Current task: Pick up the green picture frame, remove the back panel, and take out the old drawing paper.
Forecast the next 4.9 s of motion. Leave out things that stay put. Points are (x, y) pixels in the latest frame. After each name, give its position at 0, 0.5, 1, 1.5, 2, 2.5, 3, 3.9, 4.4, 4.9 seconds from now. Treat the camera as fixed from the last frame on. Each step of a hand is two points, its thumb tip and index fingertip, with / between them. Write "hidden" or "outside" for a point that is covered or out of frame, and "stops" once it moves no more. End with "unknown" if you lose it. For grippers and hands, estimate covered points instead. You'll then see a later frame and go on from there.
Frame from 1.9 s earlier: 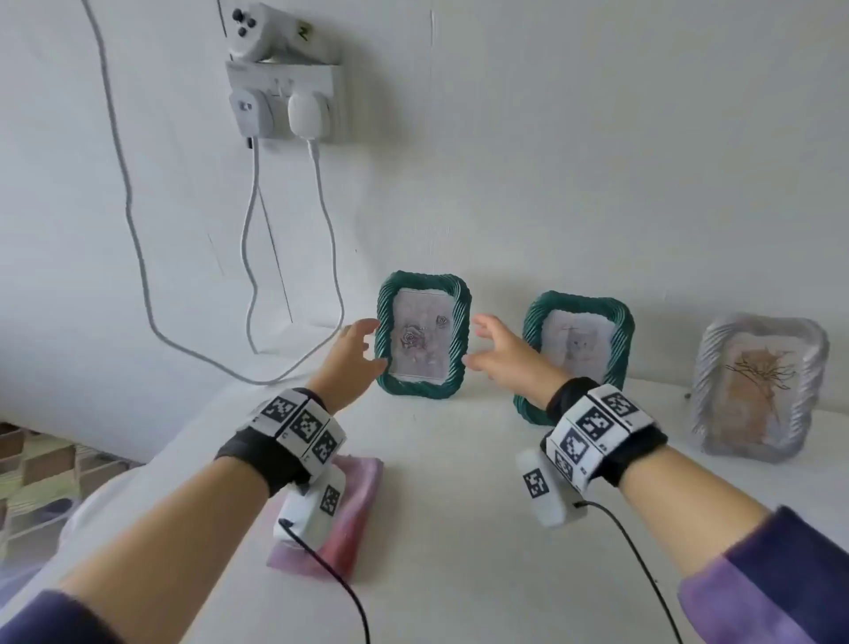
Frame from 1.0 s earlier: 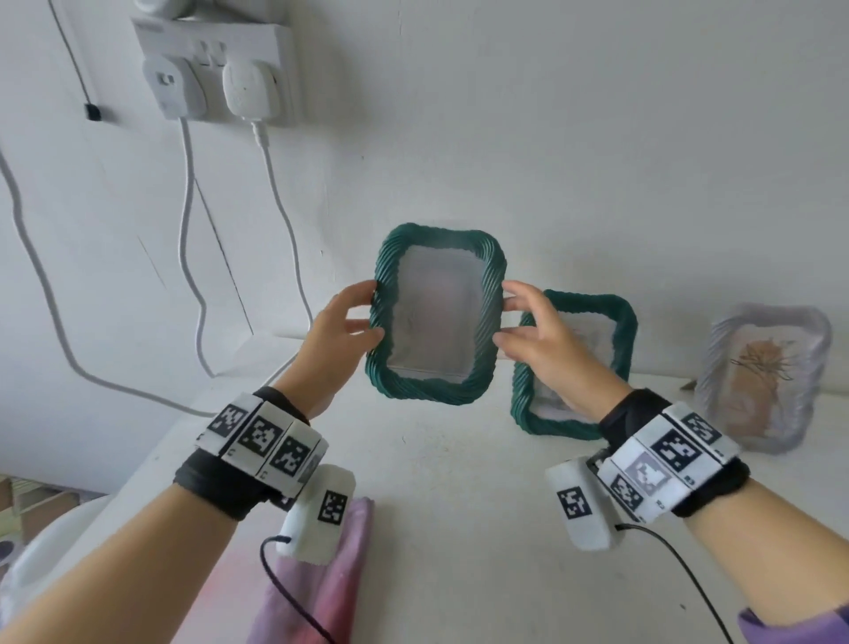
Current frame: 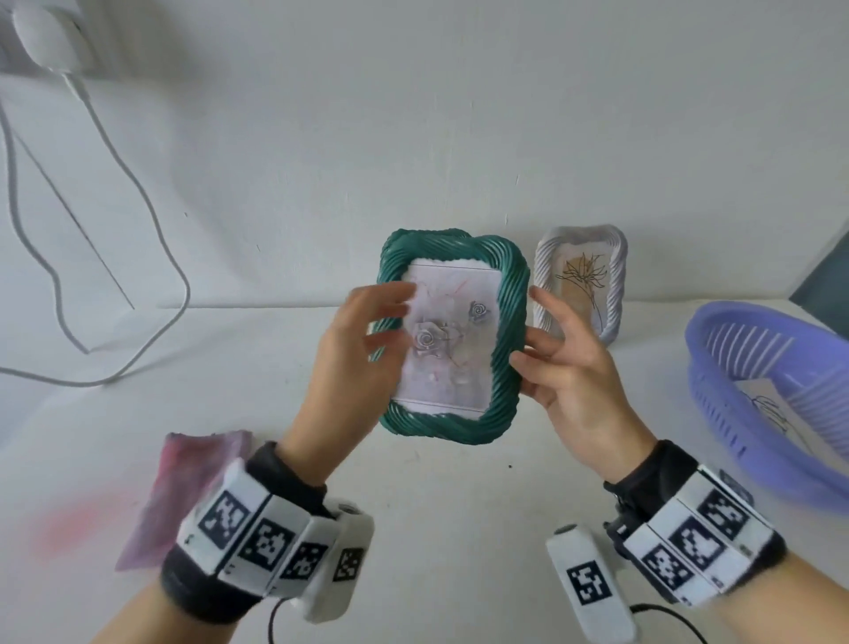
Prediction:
green woven picture frame: (451, 336) (503, 358) (506, 366) (485, 372) (486, 397) (480, 461) (467, 472) stops
brown cardboard back panel: hidden hidden (508, 365) (483, 370) (486, 396) (478, 457) (467, 470) stops
white paper with rose drawing: (448, 337) (490, 313) hidden hidden hidden hidden hidden hidden hidden hidden
left hand: (404, 330)/(419, 289) (513, 359)/(529, 300) (480, 363)/(480, 309) (418, 367)/(415, 335) (427, 388)/(428, 361) (437, 502)/(429, 427) (424, 517)/(414, 435) (427, 521)/(415, 433) (414, 523)/(414, 436) (411, 481)/(426, 400)
right hand: (508, 356)/(520, 289) (528, 378)/(545, 303) (537, 378)/(503, 331) (530, 387)/(524, 336) (509, 439)/(495, 389) (512, 502)/(479, 449) (509, 514)/(470, 459) (513, 515)/(476, 470) (518, 514)/(478, 466) (527, 452)/(503, 422)

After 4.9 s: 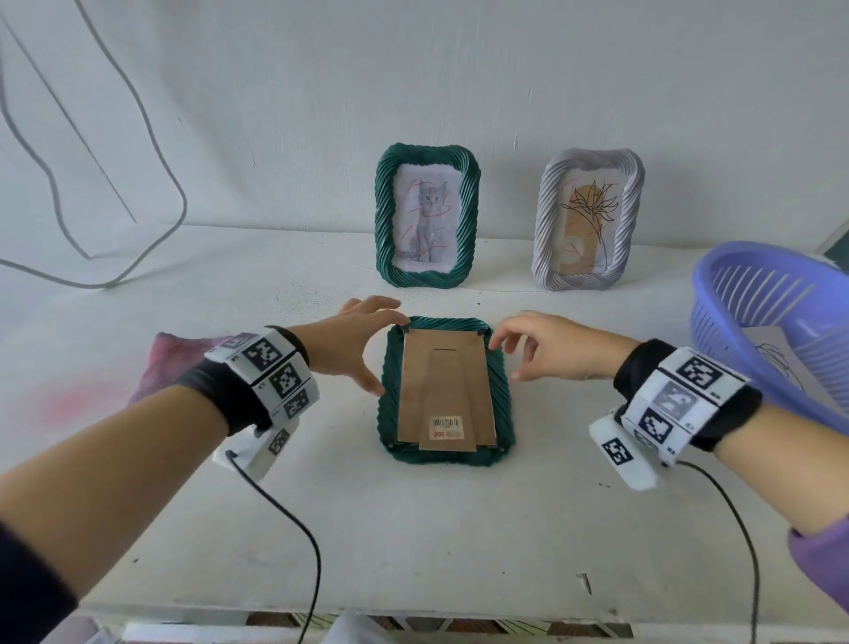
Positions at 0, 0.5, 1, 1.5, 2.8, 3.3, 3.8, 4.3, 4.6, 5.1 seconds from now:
brown cardboard back panel: (447, 389) (447, 389) (447, 389) (447, 389) (446, 385) (443, 380) (443, 380) (519, 369) (557, 384) (562, 394)
left hand: (387, 393)/(411, 320) (385, 391)/(405, 316) (388, 391)/(409, 317) (387, 390)/(404, 331) (400, 408)/(408, 351) (407, 384)/(402, 324) (406, 387)/(400, 320) (473, 357)/(475, 313) (504, 366)/(512, 327) (501, 376)/(516, 338)
right hand: (506, 375)/(486, 346) (499, 377)/(473, 323) (498, 377)/(485, 341) (501, 379)/(490, 345) (450, 381)/(444, 351) (450, 390)/(443, 348) (472, 383)/(478, 328) (561, 369)/(562, 321) (597, 396)/(581, 349) (595, 396)/(590, 355)

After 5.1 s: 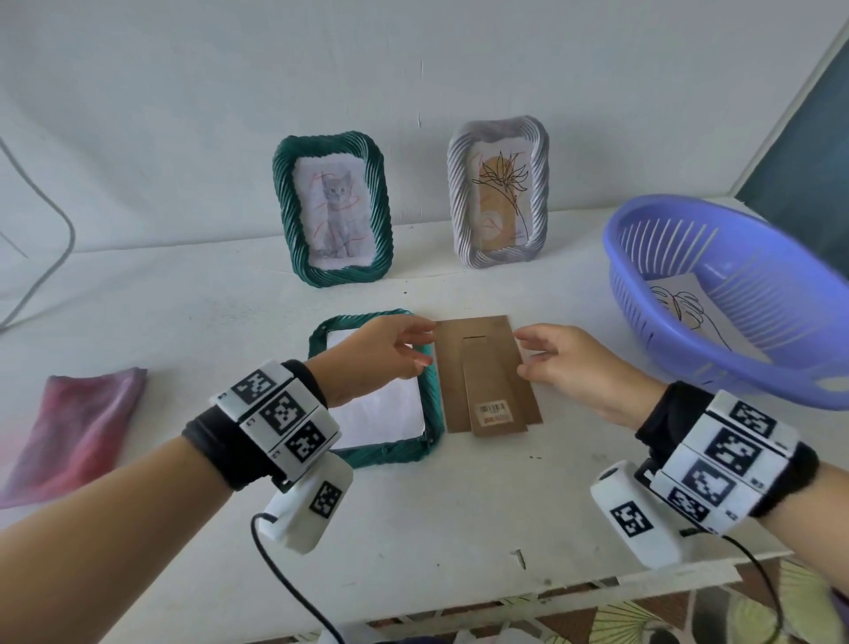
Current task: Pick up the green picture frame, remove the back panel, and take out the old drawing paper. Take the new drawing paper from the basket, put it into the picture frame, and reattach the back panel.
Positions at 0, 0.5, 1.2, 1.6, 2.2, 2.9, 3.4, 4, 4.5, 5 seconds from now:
white paper with rose drawing: (379, 402) (379, 402) (362, 382) (385, 384) (378, 337) (435, 342) (579, 330) (609, 341) (631, 353) (626, 362)
purple plastic basket: (731, 300) (731, 300) (731, 300) (731, 300) (731, 300) (731, 300) (787, 289) (784, 288) (768, 288) (739, 296)
left hand: (420, 365)/(435, 324) (292, 395)/(330, 368) (305, 413)/(324, 368) (307, 413)/(322, 369) (338, 356)/(340, 323) (393, 356)/(401, 289) (531, 341)/(532, 283) (579, 345)/(572, 298) (608, 354)/(600, 311) (609, 354)/(595, 318)
right hand: (517, 370)/(512, 328) (426, 385)/(411, 354) (392, 366)/(390, 345) (426, 356)/(397, 334) (422, 321)/(405, 299) (553, 321)/(540, 289) (697, 374)/(673, 323) (760, 390)/(722, 340) (782, 378)/(745, 329) (775, 392)/(736, 350)

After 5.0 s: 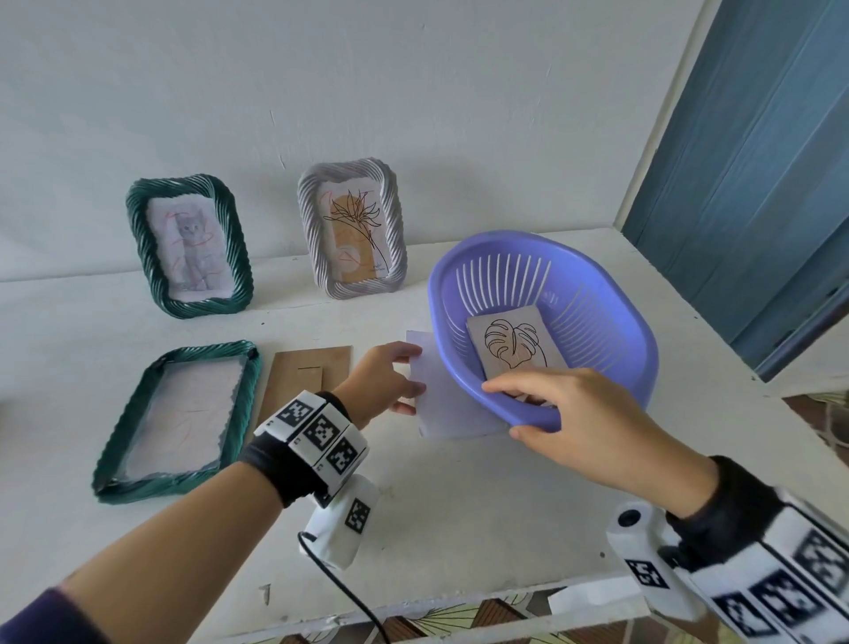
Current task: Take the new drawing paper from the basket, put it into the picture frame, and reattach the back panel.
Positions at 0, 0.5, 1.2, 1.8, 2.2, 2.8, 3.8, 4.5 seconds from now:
paper with monstera leaf drawing: (517, 348) (517, 348) (523, 355) (515, 357) (506, 334) (481, 255) (46, 322) (77, 323)
left hand: (420, 386)/(421, 350) (456, 342)/(439, 302) (457, 345)/(441, 306) (458, 343)/(438, 301) (456, 341)/(434, 300) (422, 262)/(407, 220) (55, 298)/(101, 301) (67, 344)/(66, 320)
right hand: (510, 427)/(478, 386) (519, 395)/(489, 367) (506, 321)/(483, 307) (508, 329)/(488, 309) (499, 285)/(501, 287) (481, 171)/(477, 171) (61, 321)/(60, 252) (153, 310)/(105, 280)

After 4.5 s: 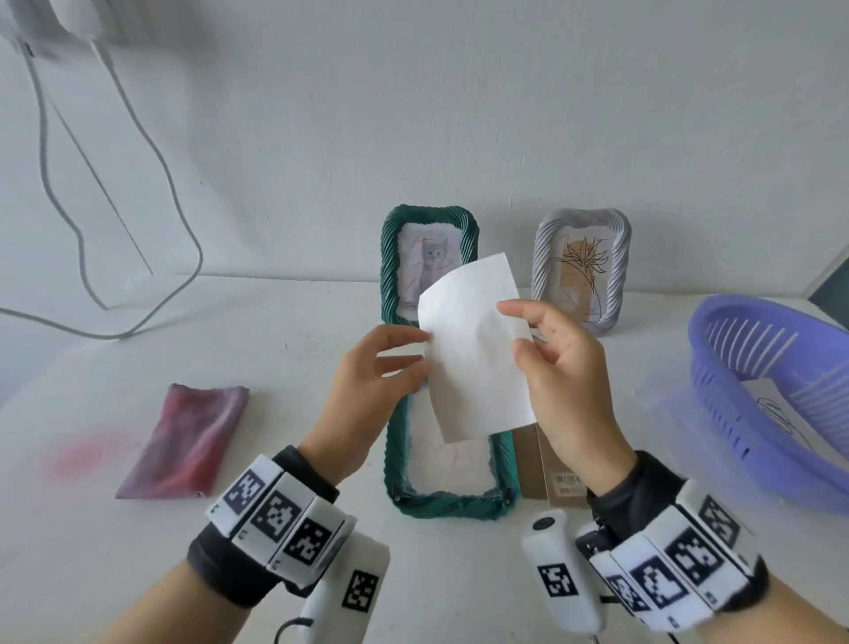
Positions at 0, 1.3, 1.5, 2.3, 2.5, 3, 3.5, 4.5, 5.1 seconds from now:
brown cardboard back panel: (548, 465) (548, 465) (548, 465) (548, 465) (548, 465) (548, 465) (558, 444) (556, 384) (444, 411)
paper with monstera leaf drawing: (478, 348) (448, 437) (449, 438) (449, 438) (456, 443) stops
left hand: (425, 361)/(430, 339) (428, 454)/(423, 393) (427, 455)/(421, 396) (421, 457)/(415, 395) (424, 444)/(418, 383) (514, 433)/(529, 388) (508, 430)/(525, 398) (504, 388)/(498, 348) (395, 419)/(406, 381)
right hand: (522, 343)/(497, 311) (472, 445)/(469, 402) (473, 444)/(471, 406) (483, 447)/(474, 410) (487, 435)/(479, 394) (580, 443)/(578, 406) (605, 431)/(591, 419) (590, 397)/(589, 361) (479, 410)/(474, 386)

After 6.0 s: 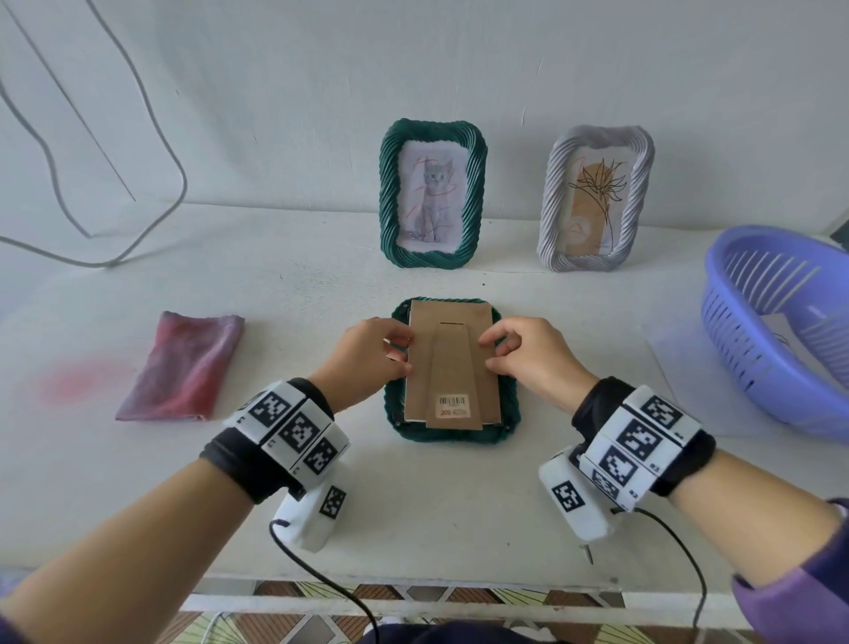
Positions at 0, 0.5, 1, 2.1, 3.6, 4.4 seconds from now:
left hand: (407, 364)/(414, 331) (404, 362)/(414, 333) (404, 354)/(415, 324) (407, 377)/(414, 334) (416, 370)/(412, 337) (436, 371)/(432, 315)
right hand: (486, 361)/(478, 340) (488, 360)/(478, 342) (490, 359)/(479, 342) (489, 361)/(475, 346) (481, 365)/(491, 336) (480, 348)/(493, 318)

